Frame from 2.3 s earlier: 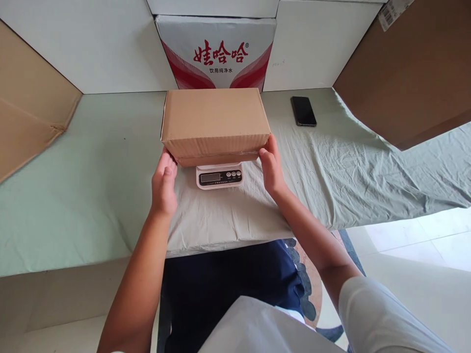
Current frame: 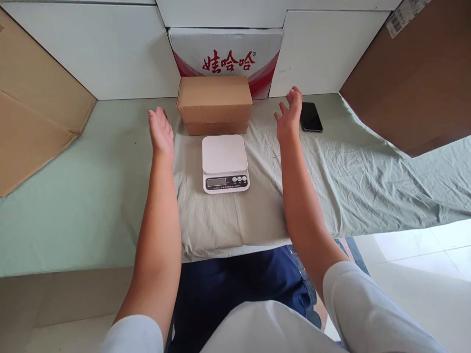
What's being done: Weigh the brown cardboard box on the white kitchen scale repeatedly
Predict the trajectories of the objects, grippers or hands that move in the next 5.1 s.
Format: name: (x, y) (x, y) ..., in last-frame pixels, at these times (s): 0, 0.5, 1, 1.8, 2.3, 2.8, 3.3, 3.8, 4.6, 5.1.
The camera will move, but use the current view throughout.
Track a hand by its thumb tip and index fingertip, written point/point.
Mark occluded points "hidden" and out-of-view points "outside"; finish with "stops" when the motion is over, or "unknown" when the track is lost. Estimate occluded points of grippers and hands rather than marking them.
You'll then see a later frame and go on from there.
small brown cardboard box: (215, 105) (215, 105) (217, 106) (214, 87) (211, 91) (221, 120) (219, 129) stops
left hand: (145, 111)/(159, 106) (164, 112)/(177, 109) (177, 105)/(190, 108) (171, 106)/(183, 101) (160, 145)/(172, 121) unknown
right hand: (292, 88)/(276, 90) (264, 98)/(261, 96) unknown

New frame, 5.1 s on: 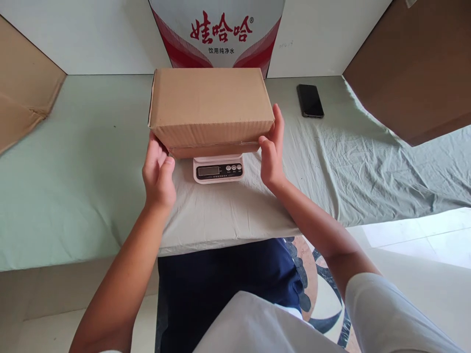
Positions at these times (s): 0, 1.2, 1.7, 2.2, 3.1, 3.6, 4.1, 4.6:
small brown cardboard box: (211, 112) (211, 109) (211, 107) (211, 106) (210, 89) (207, 69) (209, 84) (208, 84)
left hand: (175, 159)/(168, 127) (158, 159)/(153, 125) (161, 158)/(163, 130) (160, 160)/(164, 130) (167, 135)/(169, 118) (167, 83)/(173, 87) (172, 95)/(175, 99) (157, 87)/(163, 89)
right hand: (257, 136)/(266, 100) (264, 130)/(267, 100) unknown

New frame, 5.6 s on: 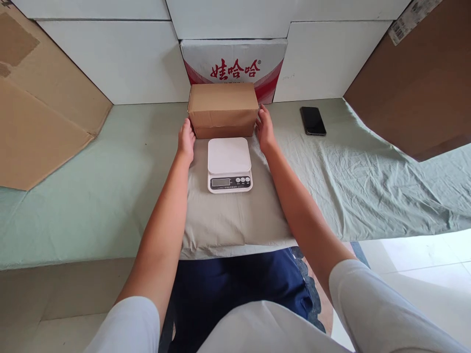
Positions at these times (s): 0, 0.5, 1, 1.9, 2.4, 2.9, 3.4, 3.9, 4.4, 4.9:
small brown cardboard box: (223, 110) (223, 110) (222, 110) (223, 111) (216, 89) (229, 130) stops
left hand: (185, 113)/(196, 114) (186, 115)/(196, 115) (187, 114)/(196, 115) (190, 117)/(199, 120) (172, 119)/(189, 113) (183, 164)/(196, 148) (176, 161)/(195, 147) (176, 160)/(196, 146) (170, 159)/(185, 141) (178, 162)/(192, 143)
right hand: (261, 109)/(257, 103) (253, 115)/(247, 108) (252, 114)/(247, 106) (248, 118)/(247, 107) (258, 103)/(255, 79) (265, 157)/(266, 128) (265, 156)/(262, 130) (265, 156)/(262, 132) (273, 152)/(275, 127) (266, 154)/(263, 130)

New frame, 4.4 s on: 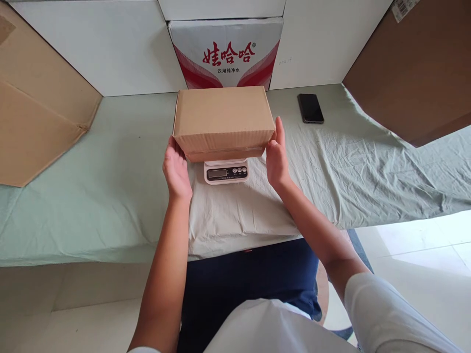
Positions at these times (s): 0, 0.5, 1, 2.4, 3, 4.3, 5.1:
small brown cardboard box: (224, 123) (223, 122) (223, 123) (222, 121) (222, 121) (216, 95) (218, 100)
left hand: (164, 149)/(179, 131) (172, 152)/(187, 133) (163, 151)/(172, 134) (174, 152)/(184, 131) (176, 156)/(183, 134) (183, 107)/(188, 111) (184, 108)/(188, 105)
right hand: (269, 140)/(272, 115) (262, 143)/(259, 118) (268, 138)/(268, 114) (267, 135)/(259, 117) (266, 134)/(259, 114) (250, 94)/(241, 90) (252, 99)/(252, 93)

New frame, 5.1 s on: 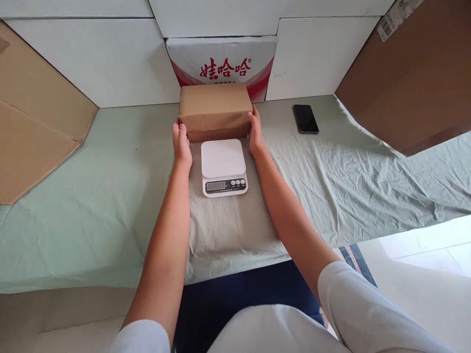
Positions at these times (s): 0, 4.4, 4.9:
small brown cardboard box: (216, 112) (208, 116) (223, 136)
right hand: (249, 111)/(248, 104) (247, 147)/(247, 112) (258, 159)/(254, 130)

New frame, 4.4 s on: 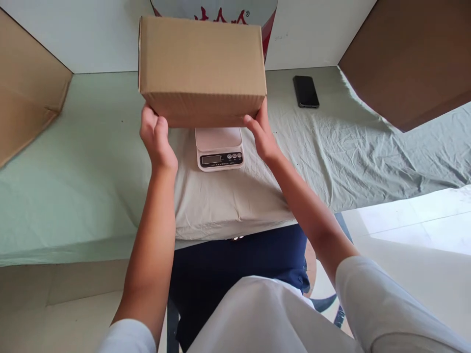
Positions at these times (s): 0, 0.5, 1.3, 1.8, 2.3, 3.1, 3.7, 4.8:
small brown cardboard box: (202, 73) (219, 100) (217, 103) (217, 103) (216, 103) (217, 103) (217, 103) (210, 73)
right hand: (246, 109)/(246, 73) (257, 125)/(253, 96) (252, 133)/(252, 101) (251, 136)/(253, 102) (251, 135)/(253, 99) (260, 126)/(260, 95) (256, 130)/(254, 100) (238, 75)/(242, 60)

